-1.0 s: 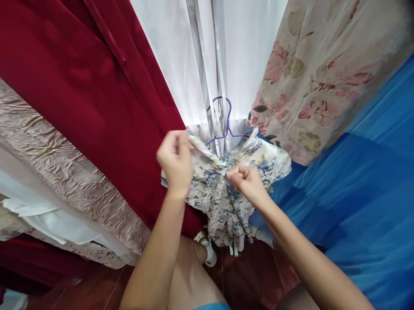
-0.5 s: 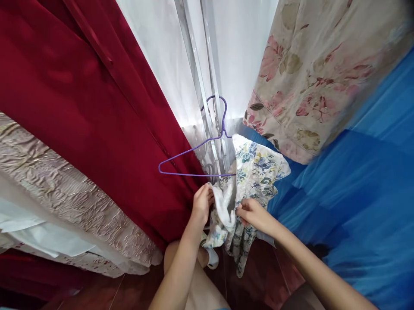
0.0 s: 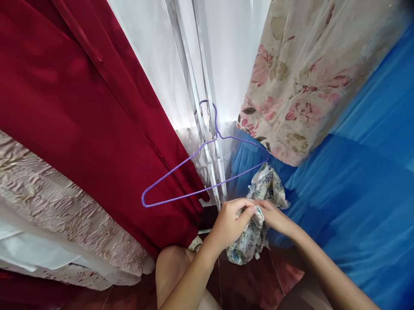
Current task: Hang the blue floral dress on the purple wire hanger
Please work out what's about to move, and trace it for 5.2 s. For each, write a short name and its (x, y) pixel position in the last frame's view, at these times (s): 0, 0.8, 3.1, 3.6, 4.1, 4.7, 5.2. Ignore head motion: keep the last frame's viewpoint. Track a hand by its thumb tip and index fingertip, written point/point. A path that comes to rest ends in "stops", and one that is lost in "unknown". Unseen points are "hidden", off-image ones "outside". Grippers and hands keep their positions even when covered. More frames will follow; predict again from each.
blue floral dress: (256, 217) (225, 226) (165, 234) (202, 223) (195, 216) (206, 205) (202, 203)
purple wire hanger: (212, 164) (212, 164) hidden hidden (202, 161) stops
left hand: (258, 207)/(262, 215) (180, 222)/(188, 220) unknown
right hand: (247, 204)/(253, 217) (240, 173)/(232, 165) (237, 244)/(228, 236) (225, 244)/(228, 246) (221, 240)/(231, 245) (230, 206)/(229, 213) (222, 159)/(219, 164)

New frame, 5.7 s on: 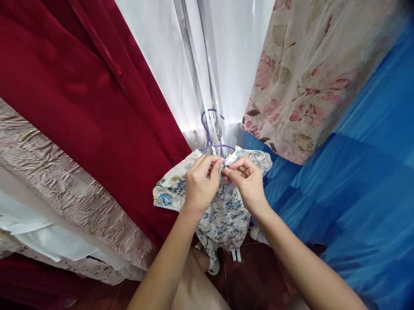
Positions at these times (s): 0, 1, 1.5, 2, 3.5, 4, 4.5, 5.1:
blue floral dress: (220, 205) (240, 250) (266, 230) (220, 211) hidden hidden (210, 206) (223, 192)
purple wire hanger: (211, 147) (211, 147) (211, 147) (211, 147) hidden hidden (223, 154) (223, 154)
left hand: (221, 160)/(224, 161) (248, 210)/(251, 214) (226, 232)/(223, 234) (164, 188)/(162, 188) unknown
right hand: (224, 169)/(231, 170) (242, 202)/(229, 215) (275, 184)/(284, 186) (231, 160)/(231, 161) (257, 241)/(249, 220) unknown

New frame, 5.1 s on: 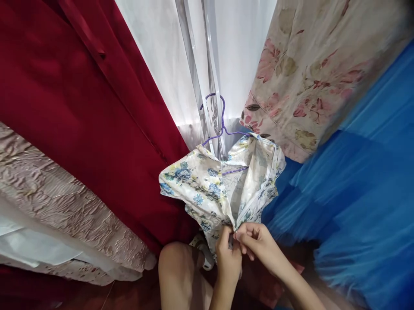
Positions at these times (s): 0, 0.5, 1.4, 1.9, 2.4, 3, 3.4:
blue floral dress: (220, 191) (219, 198) (229, 181) (255, 178) (254, 253) (244, 221) (217, 216)
left hand: (235, 239)/(238, 238) (221, 236)/(222, 236) (149, 161)/(153, 167) (259, 218)/(260, 228) (256, 214)/(260, 219) (207, 227)/(206, 231) (166, 199)/(162, 204)
right hand: (235, 233)/(240, 244) (227, 157)/(223, 162) (226, 205)/(227, 209) (250, 190)/(244, 187) (246, 196)/(243, 221) (257, 170)/(257, 174) (251, 178)/(248, 168)

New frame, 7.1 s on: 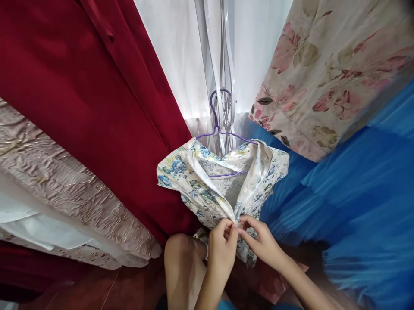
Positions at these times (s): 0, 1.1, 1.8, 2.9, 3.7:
blue floral dress: (223, 189) (239, 190) (224, 200) (251, 255) (264, 215)
left hand: (234, 226)/(236, 233) (230, 151)/(231, 155) (226, 154)/(230, 150) (263, 227)/(268, 230) (218, 210)/(217, 209)
right hand: (239, 229)/(239, 230) (252, 197)/(249, 197) (228, 160)/(228, 171) (244, 203)/(246, 222) (264, 152)/(258, 149)

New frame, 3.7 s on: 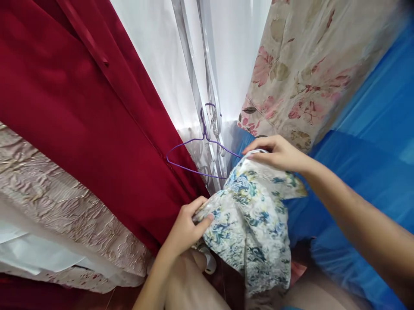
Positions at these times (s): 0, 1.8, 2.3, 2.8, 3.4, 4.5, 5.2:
blue floral dress: (252, 215) (223, 222) (215, 209) (230, 192) (217, 198) (241, 184) (223, 200)
purple wire hanger: (210, 157) hidden hidden (225, 152) stops
right hand: (249, 157)/(243, 155) (289, 171)/(280, 159) (290, 167)/(280, 163) (301, 162)/(299, 155) (230, 215)/(232, 225) (237, 235)/(239, 247) (237, 155)/(233, 161)

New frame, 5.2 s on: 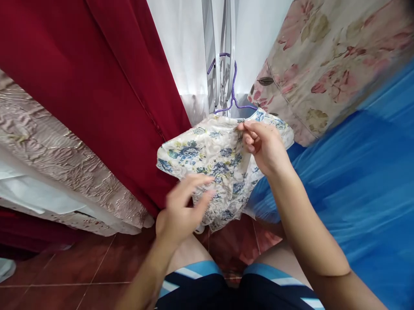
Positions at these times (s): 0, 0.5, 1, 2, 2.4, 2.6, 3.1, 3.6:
blue floral dress: (221, 168) (226, 165) (232, 161) (222, 156) (241, 165) (246, 165) (238, 181) (244, 215)
right hand: (245, 122)/(240, 128) (245, 128)/(239, 137) (243, 134)/(237, 141) (228, 171)/(231, 179) (231, 183)/(227, 181) (244, 158)/(244, 147) (233, 190)/(238, 192) (261, 205)/(263, 200)

